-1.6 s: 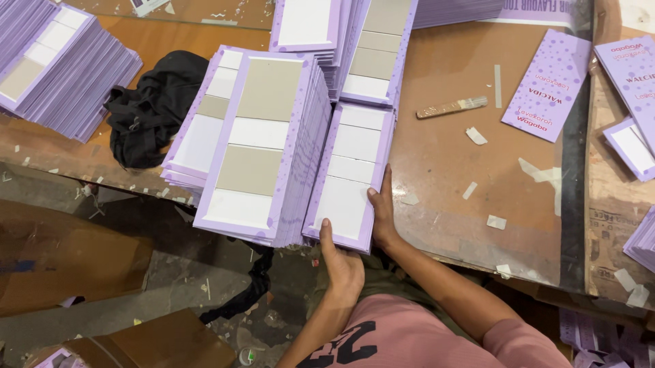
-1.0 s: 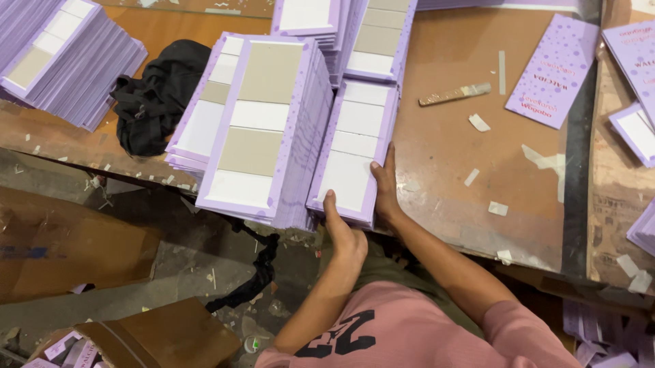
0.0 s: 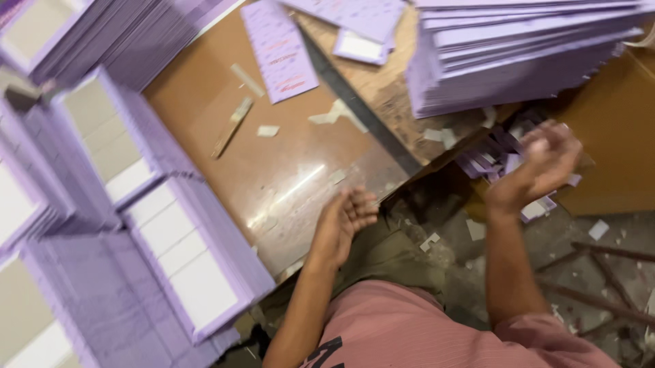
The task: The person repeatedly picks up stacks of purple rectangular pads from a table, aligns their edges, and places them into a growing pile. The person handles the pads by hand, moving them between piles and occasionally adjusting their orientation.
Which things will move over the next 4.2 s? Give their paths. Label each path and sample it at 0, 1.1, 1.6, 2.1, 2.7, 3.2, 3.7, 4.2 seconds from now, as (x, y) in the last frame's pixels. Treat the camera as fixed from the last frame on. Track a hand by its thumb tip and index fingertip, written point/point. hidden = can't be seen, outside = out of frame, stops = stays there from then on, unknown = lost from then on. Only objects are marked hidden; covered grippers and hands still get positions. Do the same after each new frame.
thick bundle of purple dotted pads: (527, 20) (502, 9) (505, 15) (484, 26) (475, 45) (463, 109) (348, 170) (337, 185)
left hand: (343, 190)/(363, 190) outside (406, 6)/(422, 14) (407, 21)/(408, 29) (401, 71)/(365, 51) (404, 211)/(333, 161) (374, 269)/(291, 247) (334, 225)/(267, 177)
right hand: (542, 143)/(553, 125) outside outside/(583, 8) (581, 9)/(581, 9) (516, 43)/(498, 41) (524, 122)/(496, 85) (397, 141)/(362, 132) (371, 157)/(337, 147)

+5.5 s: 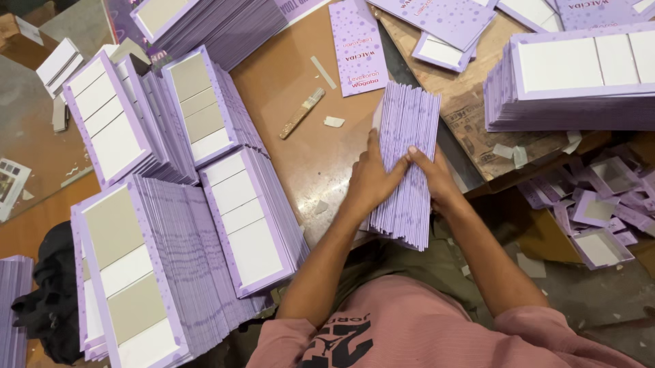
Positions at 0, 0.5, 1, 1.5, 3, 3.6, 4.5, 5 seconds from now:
thick bundle of purple dotted pads: (405, 166) (386, 147) (397, 135) (405, 129) (406, 128) (409, 128) (408, 131) (397, 135)
purple pad with white panels: hidden hidden hidden (377, 140) (308, 182) (308, 182) (308, 182) hidden
purple pad with white panels: hidden hidden hidden hidden (378, 139) (381, 138) (355, 155) (310, 186)
purple pad with grey stripe: hidden hidden hidden hidden hidden hidden (377, 144) (366, 152)
left hand: (412, 155)/(370, 124) (357, 134)/(352, 123) (365, 140)/(361, 130) (379, 129)/(353, 126) (368, 117)/(344, 108) (368, 112)/(349, 109) (351, 141)/(332, 131) (295, 181)/(271, 162)
right hand: (414, 149)/(414, 134) (378, 131)/(394, 106) (369, 147)/(409, 75) (383, 133)/(410, 68) (384, 134)/(410, 77) (388, 134)/(411, 83) (397, 127)/(426, 74) (391, 136)/(417, 86)

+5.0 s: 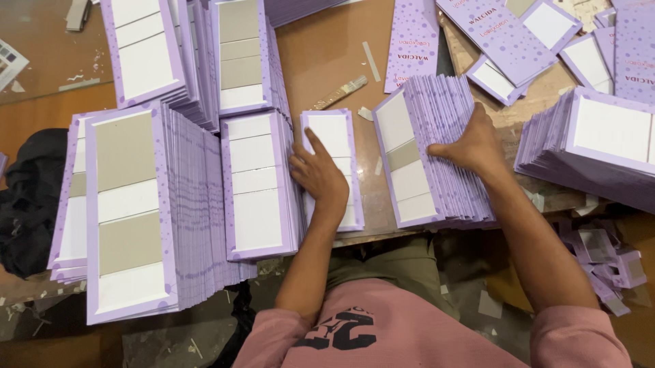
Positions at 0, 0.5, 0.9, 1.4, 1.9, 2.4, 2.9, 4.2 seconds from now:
thick bundle of purple dotted pads: (435, 151) (436, 152) (434, 153) (430, 155) (426, 158) (423, 162) (414, 158) (417, 160)
purple pad with grey stripe: (404, 156) (404, 154) (403, 154) (375, 159) (327, 171) stops
purple pad with white panels: hidden hidden hidden (400, 155) (399, 157) (394, 163) (385, 157) (295, 127)
left hand: (320, 161)/(306, 133) (424, 174)/(391, 134) (424, 169)/(385, 138) (382, 169)/(369, 148) (366, 171)/(336, 150) (401, 148)/(375, 131) (390, 136)/(368, 128) (302, 157)/(303, 157)
right hand: (431, 150)/(471, 111) (428, 153)/(464, 115) (421, 155)/(469, 107) (418, 157)/(465, 113) (416, 158)/(464, 113) (404, 165)/(455, 119) (394, 164)/(443, 116) (398, 163)/(447, 116)

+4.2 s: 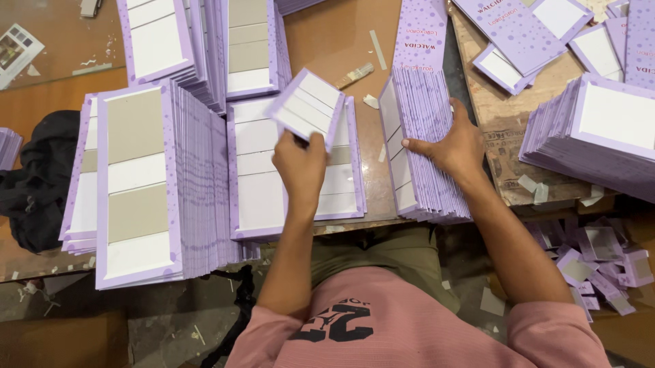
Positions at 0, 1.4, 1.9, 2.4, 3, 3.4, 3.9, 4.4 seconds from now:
purple pad with white panels: (307, 107) (326, 157) (326, 157) (326, 157) hidden hidden hidden hidden
purple pad with white panels: (397, 145) (381, 145) (342, 116) (319, 170) (329, 162) stops
purple pad with grey stripe: hidden hidden hidden hidden (393, 145) (395, 146) (355, 147) (344, 206)
left hand: (313, 137)/(314, 138) (403, 180)/(386, 166) (372, 192)/(351, 156) (354, 188)/(338, 161) (360, 180)/(351, 162) (393, 173)/(384, 151) (345, 179)/(339, 162) (315, 197)/(307, 177)

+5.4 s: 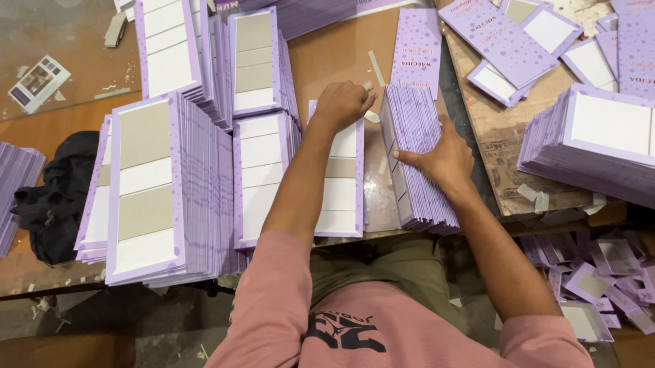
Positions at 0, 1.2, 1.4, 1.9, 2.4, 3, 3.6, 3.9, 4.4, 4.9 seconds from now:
purple pad with white panels: (396, 158) (394, 161) (394, 160) (394, 163) (394, 165) (392, 172) (341, 162) (337, 173) stops
purple pad with grey stripe: hidden hidden hidden hidden hidden hidden (399, 162) (400, 163) (405, 163) (401, 179)
left hand: (376, 93)/(359, 104) (390, 100)/(388, 91) (388, 102)/(386, 94) (392, 106)/(387, 96) (396, 106)/(385, 101) (394, 103)/(391, 111) (404, 59)/(378, 87) (374, 95)/(360, 109) (397, 96)/(394, 95) (396, 109)/(393, 107)

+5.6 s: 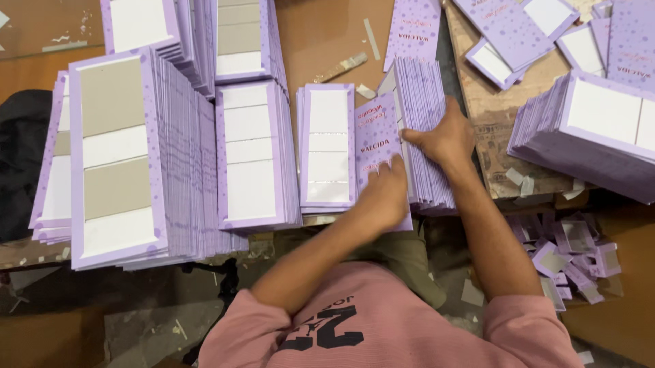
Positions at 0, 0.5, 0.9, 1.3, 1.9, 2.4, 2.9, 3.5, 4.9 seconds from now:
purple pad with grey stripe: (382, 158) (372, 161) (334, 159) (336, 238) (345, 143) (335, 152) stops
purple pad with white panels: hidden (396, 140) (400, 145) (402, 143) (403, 143) (404, 145) (406, 138) (405, 138) (335, 148)
left hand: (397, 197)/(393, 154) (378, 225)/(370, 198) (335, 207)/(337, 199) (270, 282)/(255, 273) (375, 45)/(356, 56) (411, 76)/(401, 60) (408, 81)/(388, 59) (406, 76)/(387, 61) (315, 183)/(324, 169)

